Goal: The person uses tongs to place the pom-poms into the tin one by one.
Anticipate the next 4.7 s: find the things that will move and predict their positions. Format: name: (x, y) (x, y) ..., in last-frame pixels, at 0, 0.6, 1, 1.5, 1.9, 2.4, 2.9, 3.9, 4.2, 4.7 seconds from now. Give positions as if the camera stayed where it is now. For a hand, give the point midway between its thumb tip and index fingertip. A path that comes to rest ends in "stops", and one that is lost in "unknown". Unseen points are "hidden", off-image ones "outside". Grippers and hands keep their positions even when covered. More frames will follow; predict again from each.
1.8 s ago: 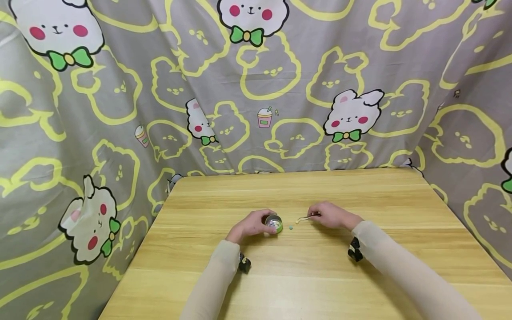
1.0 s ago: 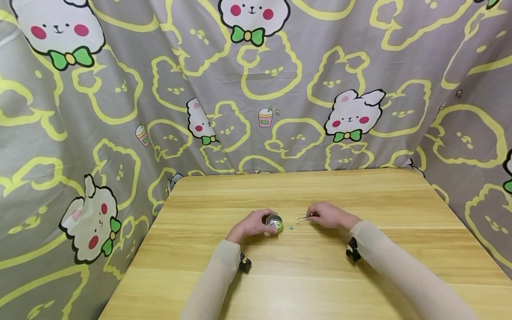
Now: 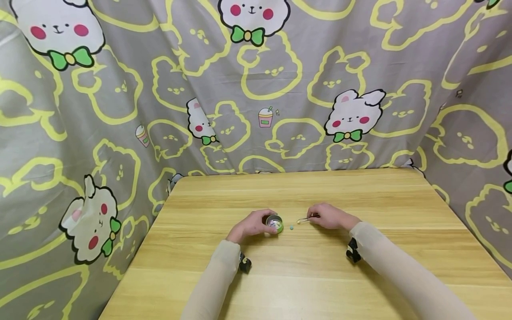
small metal tongs: (308, 219) (310, 218) (313, 215) (317, 213) (319, 212) (316, 210) (310, 209) (297, 208) (293, 209) (289, 213)
yellow pom-pom: (298, 222) (300, 221) (302, 218) (306, 216) (308, 215) (305, 213) (299, 211) (286, 211) (282, 212) (278, 217)
right hand: (310, 222) (311, 221) (313, 218) (318, 217) (320, 215) (317, 213) (309, 212) (296, 210) (292, 212) (288, 216)

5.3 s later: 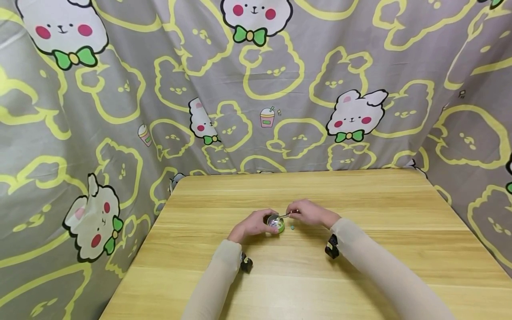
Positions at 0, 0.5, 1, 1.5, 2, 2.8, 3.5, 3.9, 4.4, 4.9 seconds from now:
small metal tongs: (289, 214) (288, 214) (288, 214) (298, 214) (303, 219) (303, 222) (304, 223) (305, 223) (304, 222) (312, 217)
blue pom-pom: (293, 228) (293, 228) (293, 228) (293, 228) (293, 228) (293, 228) (295, 228) (296, 228) (307, 232) (317, 235)
right hand: (288, 218) (287, 218) (288, 218) (298, 218) (304, 222) (304, 226) (305, 228) (306, 228) (305, 225) (313, 221)

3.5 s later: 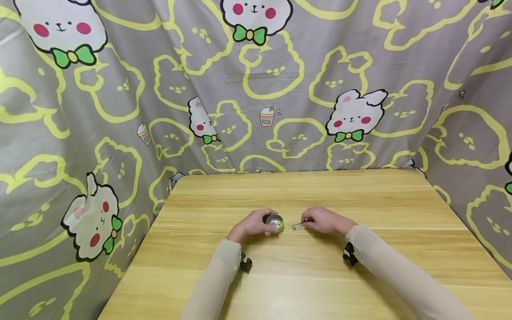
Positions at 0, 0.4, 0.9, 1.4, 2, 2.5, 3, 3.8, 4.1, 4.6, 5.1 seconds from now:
small metal tongs: (303, 223) (304, 223) (303, 221) (311, 217) (327, 226) stops
blue pom-pom: (294, 228) (295, 227) (306, 232) (317, 234) stops
right hand: (304, 227) (305, 227) (305, 225) (313, 221) (330, 230) stops

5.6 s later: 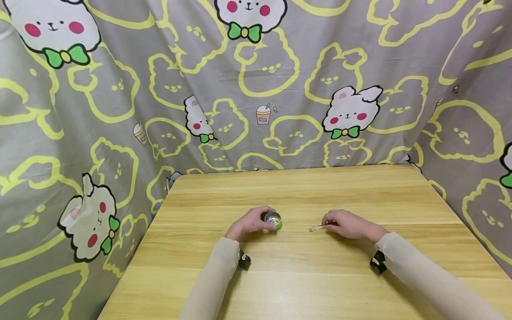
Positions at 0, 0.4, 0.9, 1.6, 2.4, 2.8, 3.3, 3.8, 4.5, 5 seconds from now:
small metal tongs: (322, 226) (322, 225) (322, 223) (322, 224) (322, 217) (319, 212) (314, 207) (306, 206) (289, 206) (284, 211)
blue pom-pom: (311, 229) (311, 229) (310, 229) (311, 228) (312, 220) (309, 214) (303, 209) (295, 209) (279, 210) (274, 214)
right hand: (325, 229) (324, 228) (324, 227) (324, 228) (323, 220) (320, 214) (314, 209) (306, 209) (289, 209) (284, 214)

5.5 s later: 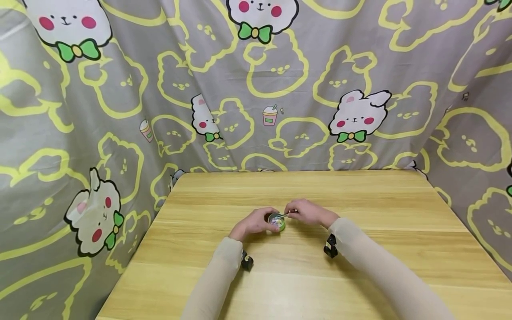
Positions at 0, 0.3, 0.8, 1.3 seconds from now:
small metal tongs: (286, 214) (286, 214) (289, 213) (305, 209)
right hand: (287, 217) (286, 218) (289, 216) (306, 211)

